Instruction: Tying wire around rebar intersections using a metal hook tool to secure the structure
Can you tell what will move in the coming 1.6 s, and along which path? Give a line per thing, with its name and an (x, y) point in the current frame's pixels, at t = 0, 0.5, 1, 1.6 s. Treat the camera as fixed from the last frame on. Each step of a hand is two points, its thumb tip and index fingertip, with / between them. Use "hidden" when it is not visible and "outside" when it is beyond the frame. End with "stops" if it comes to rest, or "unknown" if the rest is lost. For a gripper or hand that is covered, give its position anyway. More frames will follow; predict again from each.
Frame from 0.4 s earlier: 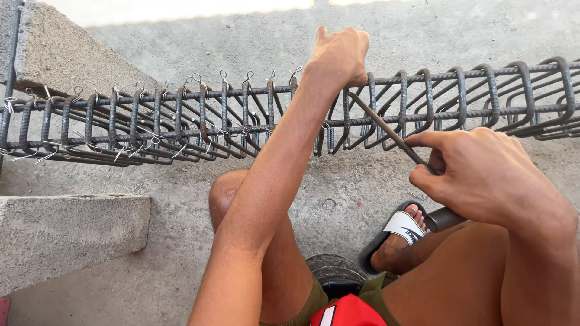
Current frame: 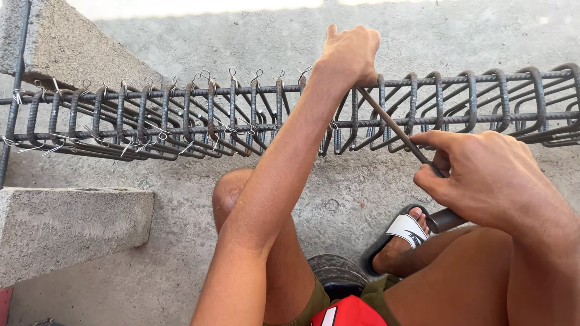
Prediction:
left hand: (364, 78)/(365, 67) (362, 70)/(363, 61) (352, 74)/(356, 67) (359, 72)/(359, 66)
right hand: (430, 172)/(422, 147) (443, 186)/(438, 156) (427, 190)/(423, 161) (428, 181)/(423, 151)

